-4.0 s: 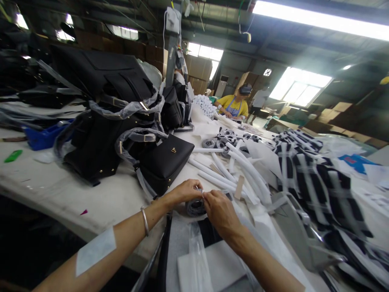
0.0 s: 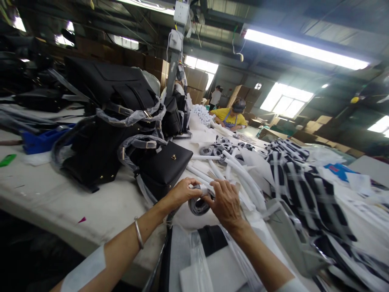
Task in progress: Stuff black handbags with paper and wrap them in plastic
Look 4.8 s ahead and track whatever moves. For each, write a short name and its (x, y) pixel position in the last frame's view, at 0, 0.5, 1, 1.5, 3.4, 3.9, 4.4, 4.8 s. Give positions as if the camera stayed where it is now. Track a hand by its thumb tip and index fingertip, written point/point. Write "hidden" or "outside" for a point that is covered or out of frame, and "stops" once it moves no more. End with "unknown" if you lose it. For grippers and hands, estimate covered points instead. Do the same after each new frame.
coiled plastic-wrapped strap: (199, 203) (208, 200) (213, 198) (213, 198) hidden hidden hidden hidden
black handbag with gold clasp: (167, 168) (167, 168) (167, 168) (167, 168) (167, 168) (166, 171) (191, 215) (202, 236)
left hand: (202, 194)/(203, 189) (199, 195)/(197, 181) (185, 204)/(184, 194) (198, 196)/(196, 193) (185, 210)/(189, 204) (159, 158)/(156, 156) (196, 185)/(186, 191) (199, 207)/(202, 202)
right hand: (205, 191)/(209, 186) (210, 191)/(208, 191) (245, 204)/(244, 201) outside unknown

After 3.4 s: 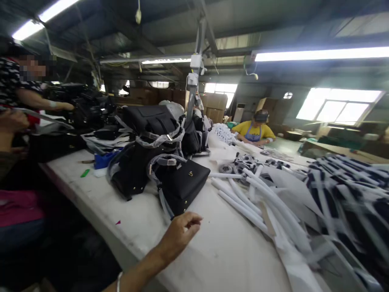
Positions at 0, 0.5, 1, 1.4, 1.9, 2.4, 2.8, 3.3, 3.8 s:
black handbag with gold clasp: (184, 185) (185, 186) (205, 232) (217, 261) (210, 254) (214, 255) (213, 246) stops
left hand: (198, 225)/(203, 220) (179, 174)/(176, 172) (207, 201)/(199, 206) (212, 225)/(217, 221) outside/(217, 258) outside/(215, 253) (200, 280)/(213, 245) (199, 282)/(212, 247) (198, 279)/(211, 243)

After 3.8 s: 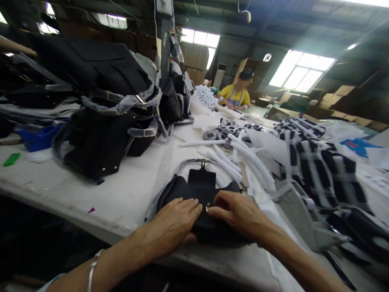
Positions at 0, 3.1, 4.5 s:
white wrapping paper sheet: hidden (199, 203) (201, 191)
left hand: (192, 240)/(203, 209) (196, 231)/(190, 210) (202, 250)/(214, 221)
right hand: (209, 214)/(215, 208) (243, 199)/(225, 200) (206, 210)/(210, 211)

